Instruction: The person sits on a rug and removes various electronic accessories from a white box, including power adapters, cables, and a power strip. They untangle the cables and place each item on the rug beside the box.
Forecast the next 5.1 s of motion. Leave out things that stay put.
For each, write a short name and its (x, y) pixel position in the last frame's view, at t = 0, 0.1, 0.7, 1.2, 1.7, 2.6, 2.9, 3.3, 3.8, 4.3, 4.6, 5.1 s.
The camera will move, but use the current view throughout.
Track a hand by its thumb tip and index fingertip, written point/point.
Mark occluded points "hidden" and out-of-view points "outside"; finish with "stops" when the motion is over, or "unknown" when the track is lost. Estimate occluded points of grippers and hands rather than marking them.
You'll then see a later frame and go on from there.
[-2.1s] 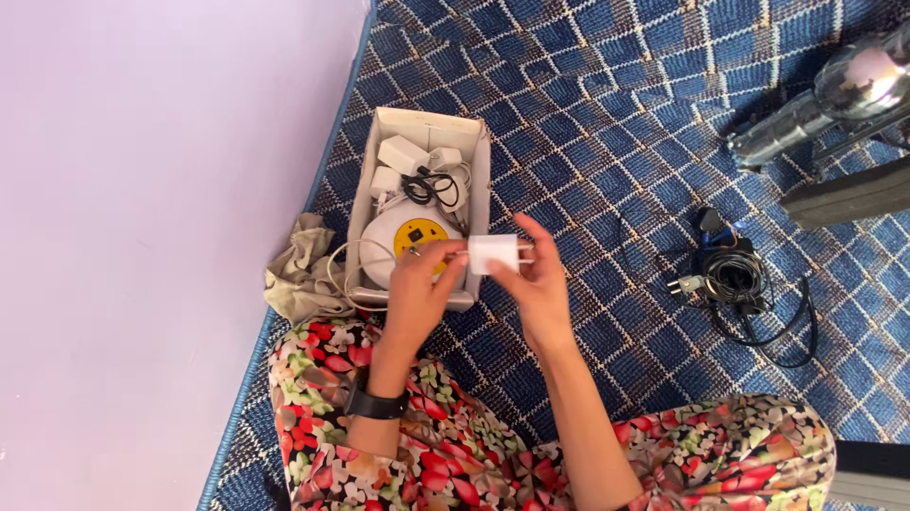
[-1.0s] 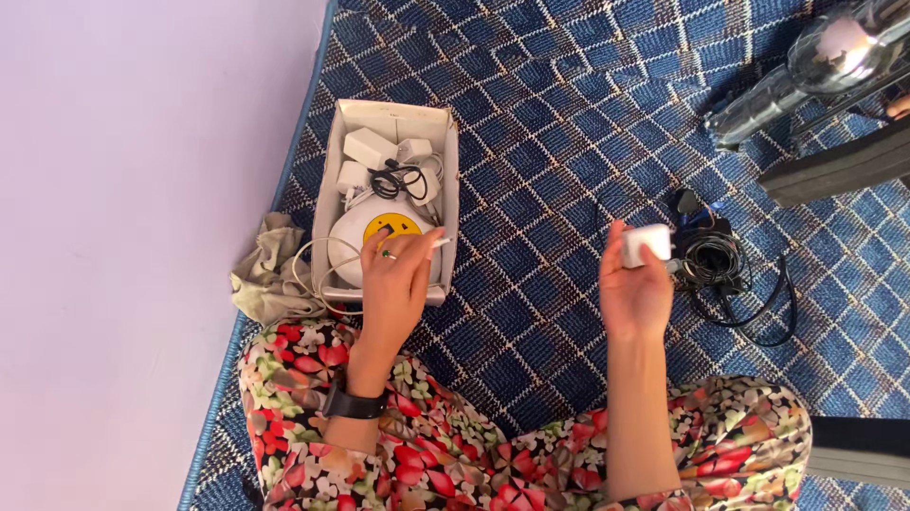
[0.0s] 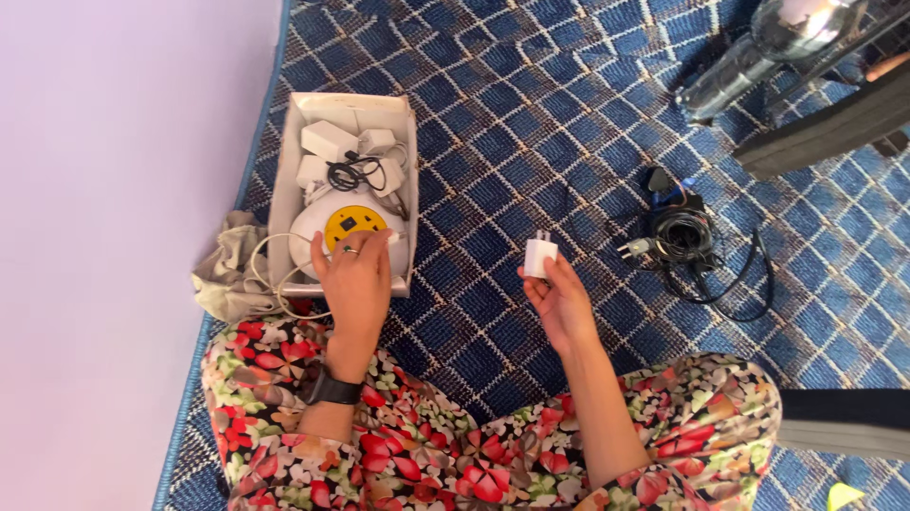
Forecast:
small white charger: (540, 257) (539, 259) (615, 228) (619, 217) stops
white cable with red tip: (273, 255) (273, 255) (282, 254) (279, 253) (281, 256) (469, 228) (477, 264) (413, 358) (392, 343) (423, 309) (484, 272) (767, 174)
left hand: (383, 246)/(387, 233) (384, 245)/(385, 233) (384, 244)/(384, 232) (384, 244)/(386, 233) (408, 262)/(416, 242) (338, 241)/(333, 230) (330, 231)/(340, 228) (453, 302)/(467, 316) (411, 264)/(437, 261) (395, 247)/(409, 234) (432, 264)/(427, 226) (460, 283)/(464, 238)
right hand: (551, 259)/(541, 249) (553, 258)/(539, 254) (618, 236)/(622, 233) (609, 224)/(641, 210) (436, 270)/(434, 237) (658, 250)/(664, 249) (687, 270)/(694, 272) (429, 341)/(436, 258) (451, 316)/(440, 337) (444, 345)/(448, 356) (540, 294)/(530, 305) (767, 173)/(758, 168)

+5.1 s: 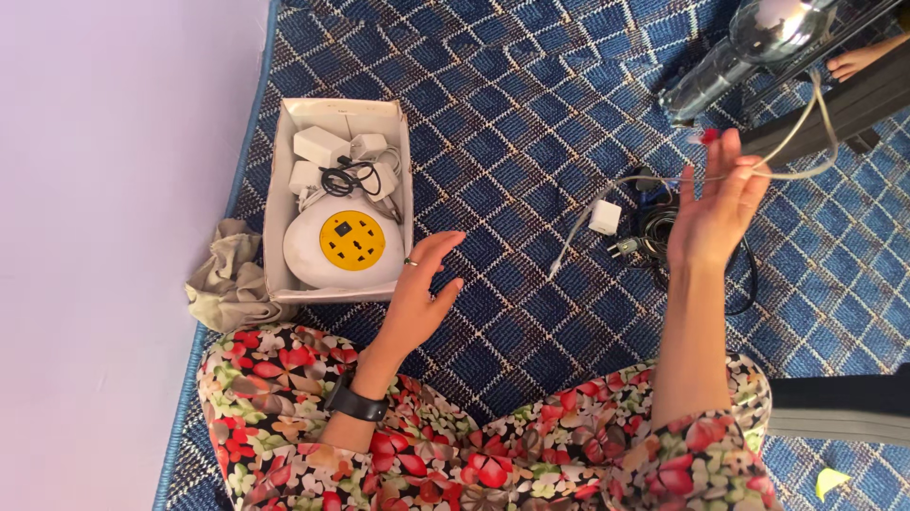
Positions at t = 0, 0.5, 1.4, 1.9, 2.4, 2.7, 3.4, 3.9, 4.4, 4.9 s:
white cable with red tip: (746, 168) (630, 186) (528, 190) (520, 207) (675, 87) (647, 208) (665, 220) stops
white round-pin power adapter: (380, 179) (380, 179) (380, 179) (380, 179) (380, 179) (380, 179) (380, 179) (370, 182) (389, 187) (473, 237)
coiled grey cable: hidden hidden hidden hidden hidden hidden (371, 202) (369, 204) (367, 207) (451, 273)
left hand: (459, 281)/(462, 236) (460, 282)/(471, 246) (453, 283)/(475, 253) (454, 284)/(478, 254) (448, 285)/(475, 256) (448, 283)/(474, 256) (323, 232)/(328, 198) (327, 231)/(330, 198) (329, 232)/(330, 201) (431, 245)/(434, 216)
right hand: (746, 167)/(738, 163) (633, 214)/(637, 209) (564, 218)/(563, 208) (531, 218)/(535, 210) (678, 100)/(697, 101) (663, 204)/(672, 181) (409, 164)/(400, 164) (388, 189)/(367, 154) (384, 211)/(397, 164) (484, 275)/(486, 210)

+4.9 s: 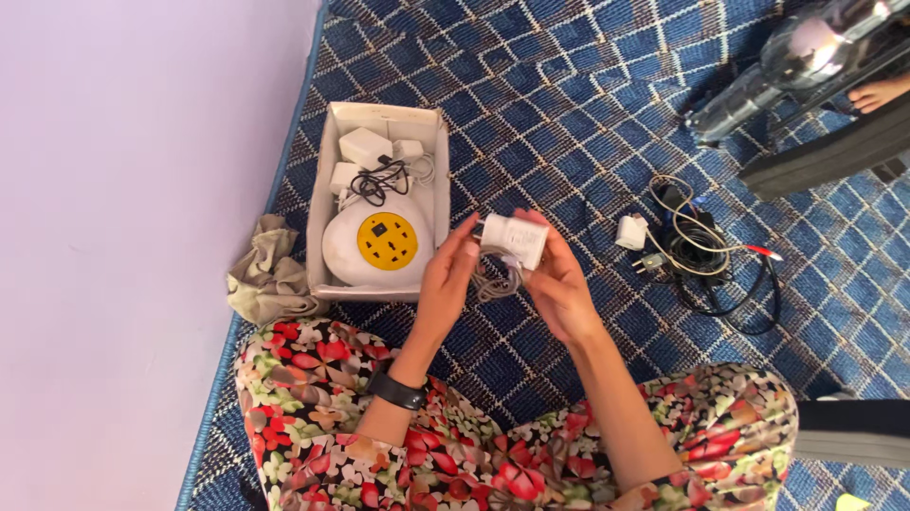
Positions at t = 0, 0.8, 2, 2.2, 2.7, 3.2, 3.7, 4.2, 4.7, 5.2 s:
white round-pin power adapter: (516, 240) (523, 276) (506, 293) (502, 291) (491, 282) stops
coiled grey cable: (495, 274) (543, 306) (543, 308) (547, 309) (552, 310) (551, 294) (547, 283) (553, 265) (581, 266) (683, 210)
left hand: (473, 246)/(476, 218) (520, 282)/(517, 261) (525, 289)/(522, 283) (520, 284)/(516, 280) (510, 274)/(506, 268) (506, 271)/(501, 266) stops
right hand: (525, 277)/(530, 215) (531, 297)/(525, 257) (528, 303)/(528, 297) (526, 297)/(529, 300) (544, 283)/(538, 292) (536, 290)/(535, 279) (559, 275)/(562, 265) (575, 276)/(573, 271) (601, 277)/(588, 282) (700, 234)/(696, 223)

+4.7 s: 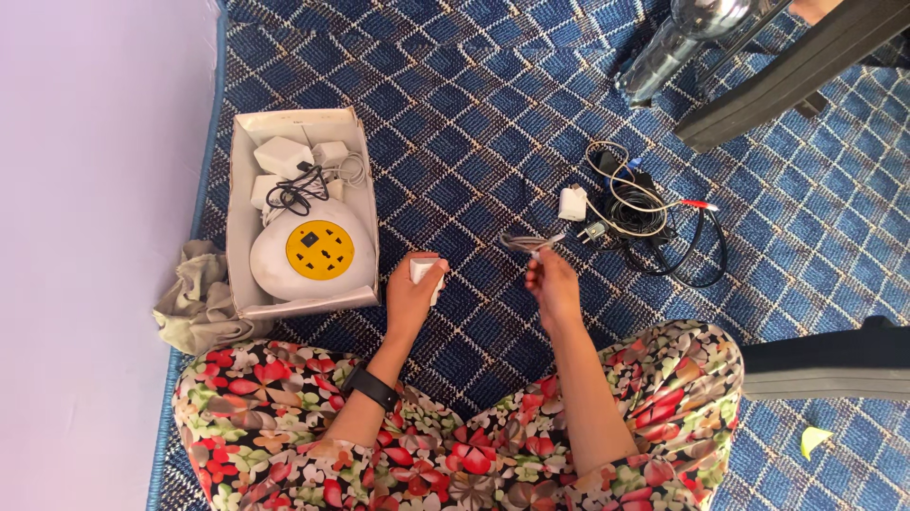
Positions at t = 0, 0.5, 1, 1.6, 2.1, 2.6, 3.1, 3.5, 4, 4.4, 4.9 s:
white round-pin power adapter: (425, 275) (428, 275) (444, 279) (477, 259) (599, 201) (576, 187) stops
coiled grey cable: (528, 243) (618, 173) (583, 166) stops
large white block charger: (283, 158) (283, 158) (283, 158) (283, 158) (283, 158) (283, 158) (283, 158) (283, 158) (283, 158) (290, 156) (333, 177)
thin black USB cable: (296, 190) (296, 190) (296, 190) (296, 190) (296, 190) (296, 190) (296, 190) (296, 190) (296, 190) (305, 199) (325, 239)
left hand: (444, 263)/(439, 260) (446, 264)/(441, 261) (443, 264)/(451, 260) (444, 267)/(454, 259) (451, 276)/(464, 270) (454, 281)/(465, 275) (430, 277)/(442, 265) (271, 248)/(279, 236) (278, 241)/(280, 225) (276, 240)/(278, 223) (310, 230)/(310, 209)
right hand: (546, 251)/(535, 258) (633, 195)/(630, 184) (492, 270)/(482, 259) (499, 265)/(487, 271) (602, 207)/(596, 224) (617, 213)/(614, 207) (549, 235)/(547, 232) (427, 232)/(418, 225) (314, 139)/(311, 138) (315, 181)/(326, 190) (339, 232)/(341, 231)

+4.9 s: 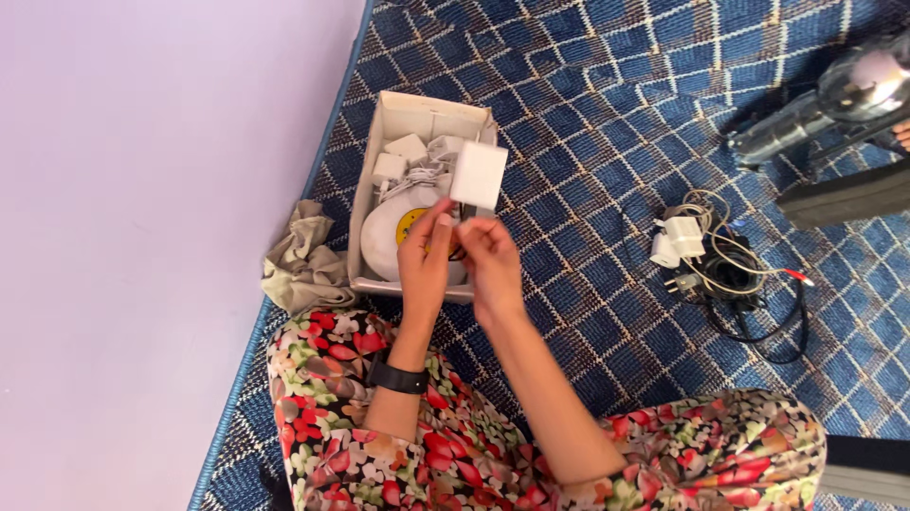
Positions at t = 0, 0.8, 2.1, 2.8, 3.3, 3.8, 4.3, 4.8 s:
large white block charger: (478, 175) (516, 236) (577, 259) (613, 257) (733, 261) (728, 242) stops
thin black USB cable: (461, 234) (456, 226) (488, 231) (482, 223) (486, 218) (483, 217) (466, 249) (471, 262)
left hand: (444, 222)/(445, 201) (507, 271)/(505, 251) (525, 276)/(531, 267) (519, 259)/(523, 244) (519, 255)/(518, 241) (511, 250)/(509, 238) (377, 241)/(401, 237) (378, 223)/(395, 215)
right hand: (467, 229)/(467, 229) (487, 282)/(487, 267) (560, 262)/(548, 250) (602, 267)/(596, 266) (727, 259)/(722, 263) (723, 266)/(748, 257) (497, 279)/(532, 209) (549, 260)/(531, 257)

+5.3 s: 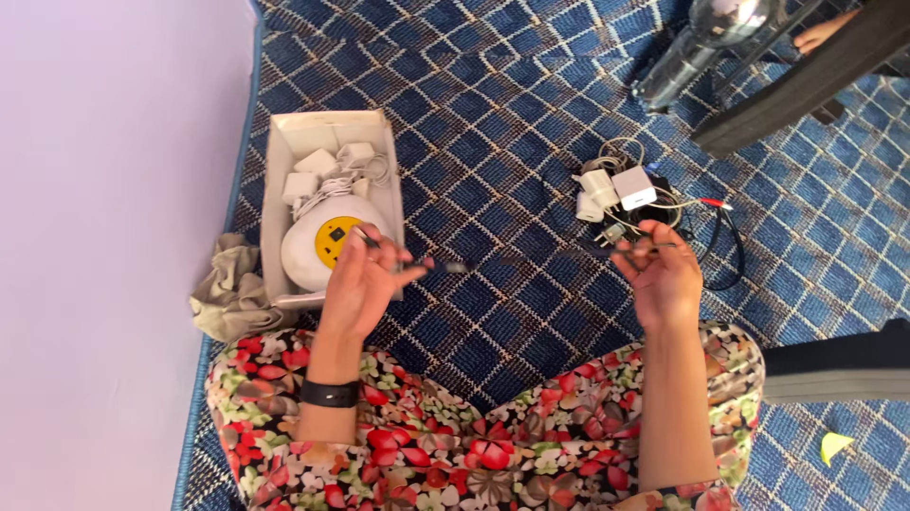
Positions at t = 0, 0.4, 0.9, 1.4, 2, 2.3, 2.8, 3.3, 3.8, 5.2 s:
thin black USB cable: (505, 255) (526, 291) (537, 306) (529, 283) (550, 301) (470, 300) (436, 251) (668, 196) (657, 236) hidden
left hand: (357, 238)/(377, 237) (375, 239)/(395, 251) (526, 314)/(527, 305) (449, 279)/(452, 271) (519, 307)/(517, 278) (475, 278)/(481, 290) (477, 271)/(487, 272) (476, 270)/(493, 269) (472, 273)/(487, 269) (322, 238)/(327, 223)
right hand: (665, 234)/(647, 231) (665, 252)/(655, 254) (548, 281)/(541, 275) (628, 258)/(619, 251) (564, 274)/(540, 273) (528, 281)/(517, 250) (498, 297)/(486, 310) (664, 204)/(645, 212) (649, 246)/(661, 223) (365, 173)/(345, 145)

